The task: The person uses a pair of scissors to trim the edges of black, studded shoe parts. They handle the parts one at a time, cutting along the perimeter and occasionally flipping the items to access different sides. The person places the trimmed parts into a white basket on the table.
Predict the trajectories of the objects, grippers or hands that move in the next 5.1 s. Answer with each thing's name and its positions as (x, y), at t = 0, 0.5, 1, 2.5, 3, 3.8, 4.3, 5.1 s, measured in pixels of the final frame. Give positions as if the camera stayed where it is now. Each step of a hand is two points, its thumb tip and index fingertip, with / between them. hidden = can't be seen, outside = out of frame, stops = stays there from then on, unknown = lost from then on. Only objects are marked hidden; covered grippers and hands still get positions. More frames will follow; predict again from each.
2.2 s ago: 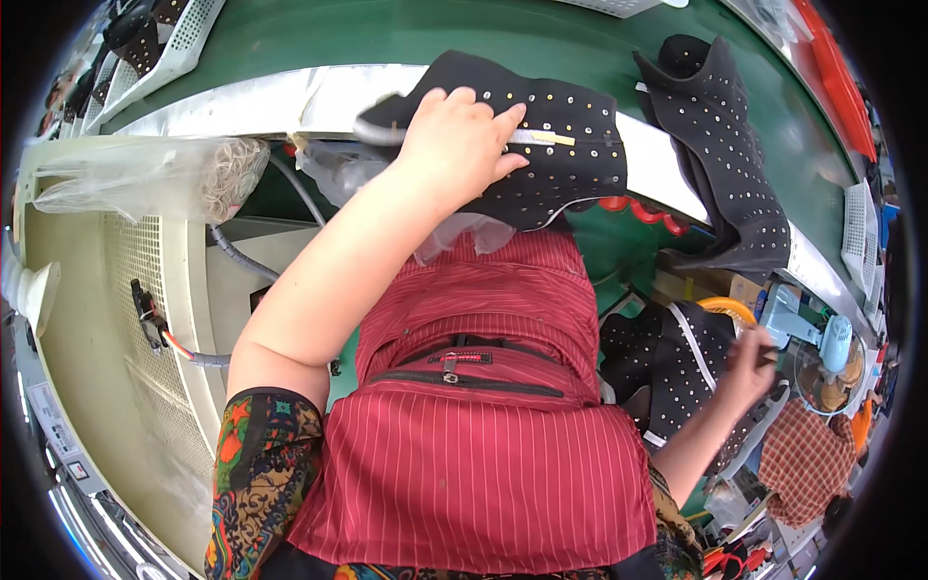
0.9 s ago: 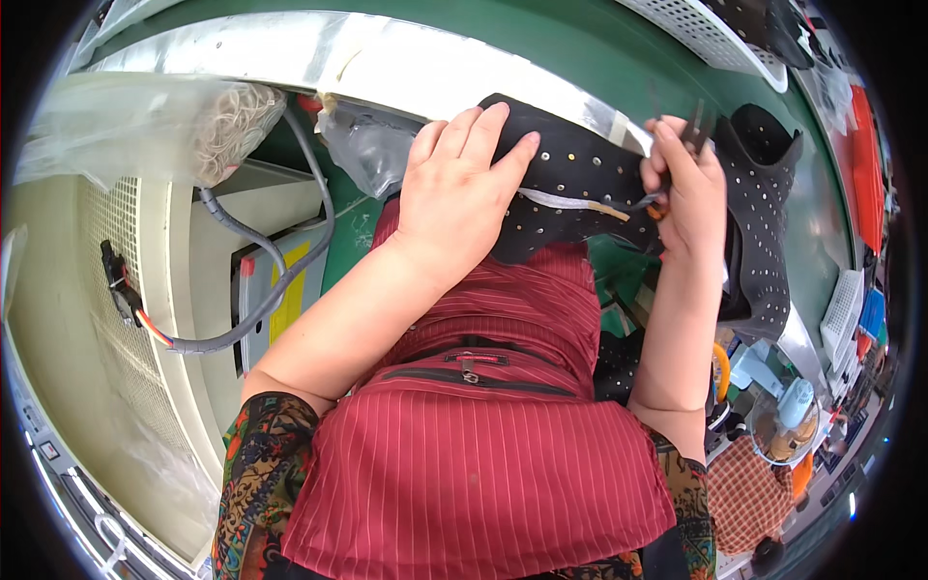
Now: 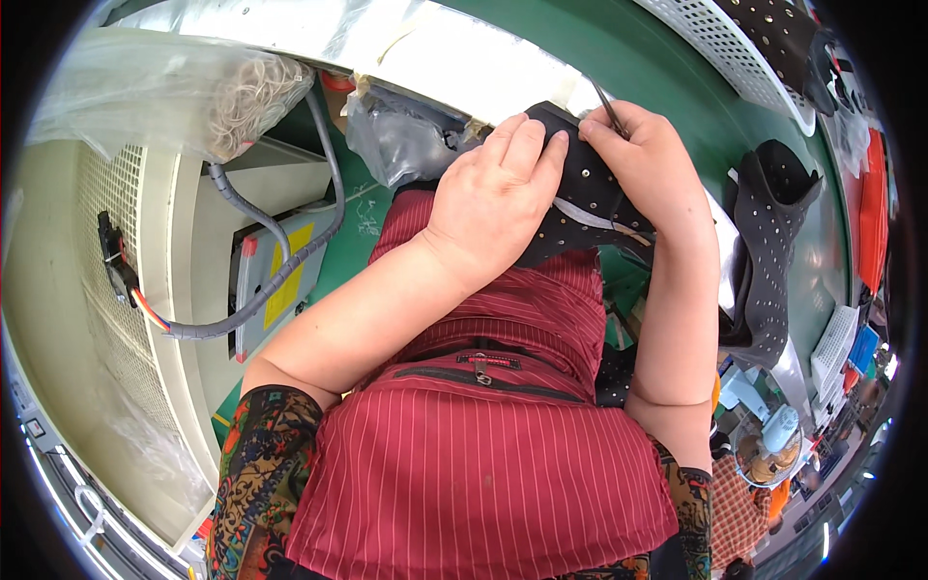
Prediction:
black studded shoe part: (580, 191) (584, 196) (579, 192) (592, 186) (592, 188) (592, 192) (601, 194) (597, 200)
small thread scissors: (612, 113) (640, 138) (662, 163) (686, 233) (694, 213) (681, 198) (679, 250) (702, 274)
left hand: (540, 178)/(561, 138) (534, 181)/(560, 136) (529, 185)/(566, 117) (584, 221)/(615, 194) (580, 218)/(635, 176) (599, 241)/(636, 208) (618, 244)/(650, 222) (602, 239)/(640, 219)
right hand: (590, 125)/(593, 135) (611, 136)/(617, 146) (638, 165)/(644, 174) (661, 229)/(663, 232) (669, 211)/(668, 216) (667, 202)/(669, 207) (664, 254)/(665, 251) (669, 267)/(669, 268)

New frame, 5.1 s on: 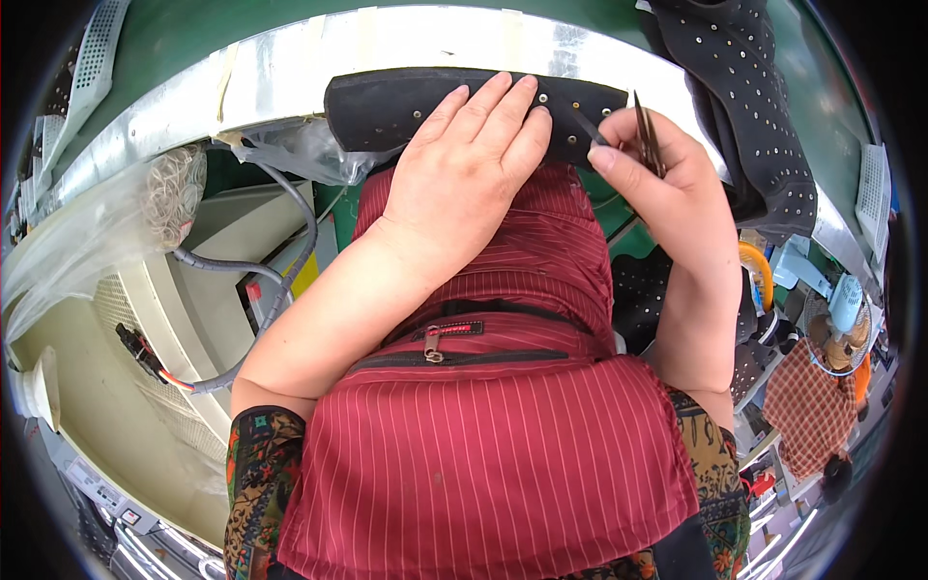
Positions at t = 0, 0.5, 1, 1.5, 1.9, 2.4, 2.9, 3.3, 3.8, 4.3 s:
black studded shoe part: (476, 116) (482, 120) (476, 113) (478, 114) (480, 115) (479, 115) (479, 114) (480, 115) (528, 155) (536, 232)
small thread scissors: (648, 144) (670, 102) (657, 162) (676, 113) (655, 146) (648, 144) (637, 138) (632, 134) (644, 125) (615, 193)
thin black edge strip: (587, 128) (590, 133) (593, 140) hidden hidden hidden hidden hidden hidden (594, 163)
left hand: (509, 154)/(538, 112) (532, 148)/(569, 99) (526, 149)/(574, 106) unknown
right hand: (593, 152)/(602, 152) (618, 98)/(626, 109) (607, 172)/(605, 167) (632, 110)/(632, 93) (645, 125)/(627, 94) (640, 119)/(622, 90) (637, 117)/(617, 90) (637, 118)/(614, 91) (621, 106)/(633, 65) (592, 163)/(603, 131)

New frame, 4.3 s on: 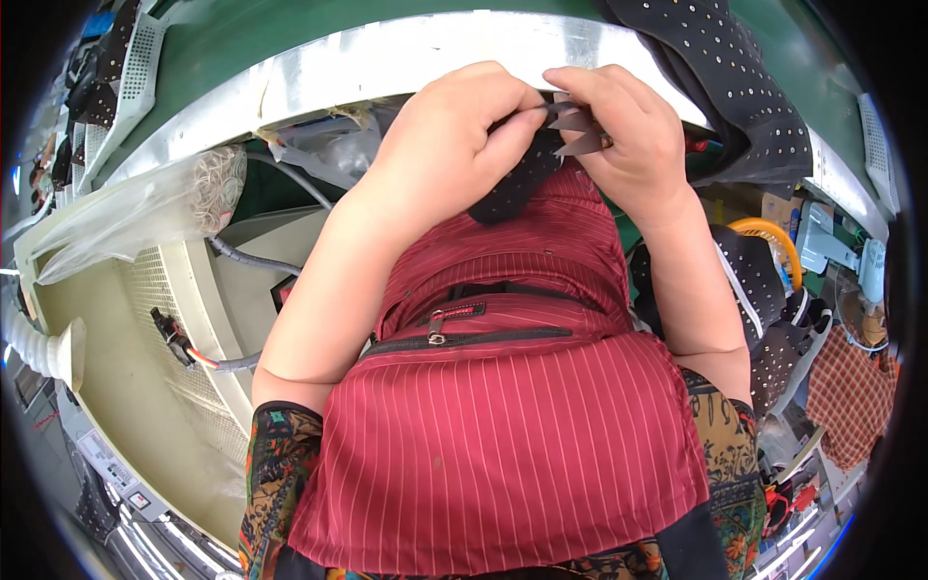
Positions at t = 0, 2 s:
black studded shoe part: (519, 174) (353, 322)
small thread scissors: (584, 132) (746, 248)
thin black edge strip: (558, 107) (639, 210)
left hand: (530, 115)/(529, 106) (245, 275)/(245, 261)
right hand: (563, 115)/(556, 76) (711, 249)/(709, 235)

